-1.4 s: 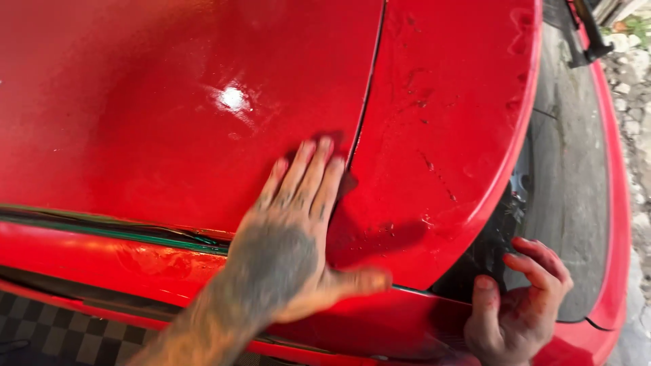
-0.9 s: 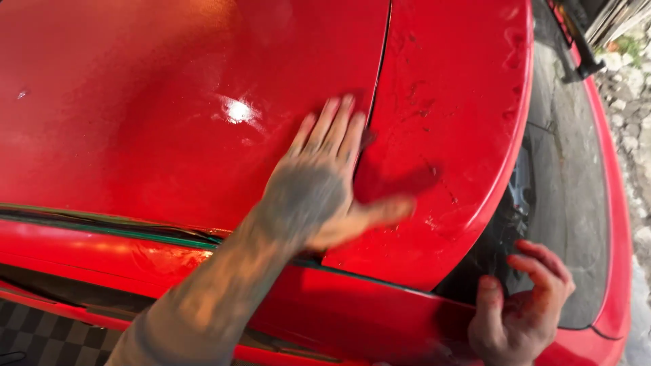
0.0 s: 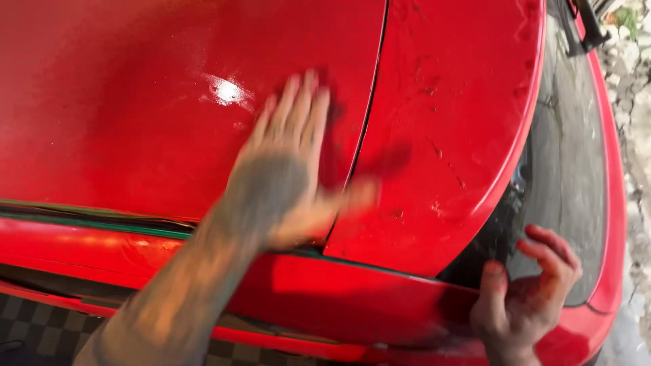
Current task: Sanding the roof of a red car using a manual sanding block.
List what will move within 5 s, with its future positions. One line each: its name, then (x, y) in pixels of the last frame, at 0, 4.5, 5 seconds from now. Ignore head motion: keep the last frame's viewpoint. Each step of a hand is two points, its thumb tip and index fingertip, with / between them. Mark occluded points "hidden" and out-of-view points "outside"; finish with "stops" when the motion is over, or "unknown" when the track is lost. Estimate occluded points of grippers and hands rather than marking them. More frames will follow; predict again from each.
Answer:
left hand: (376, 209)/(319, 98) (237, 159)/(220, 129) (233, 170)/(240, 160)

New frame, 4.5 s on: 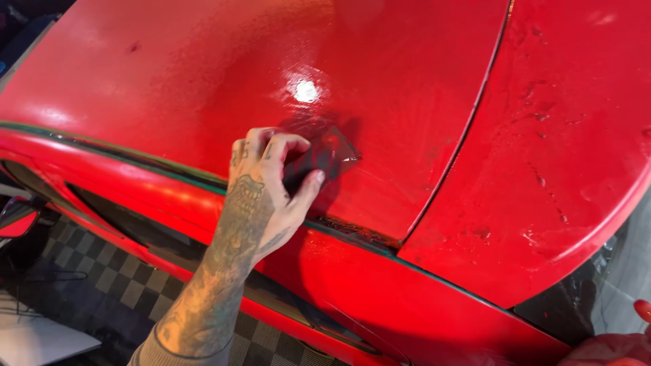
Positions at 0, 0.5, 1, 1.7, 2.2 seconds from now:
dark sandpaper sheet: (320, 160) (338, 168) (346, 164) (383, 198) hidden
left hand: (314, 173)/(300, 141) (317, 187)/(329, 179) (333, 171)/(329, 151) (373, 235)/(388, 169) (11, 164)/(87, 138)

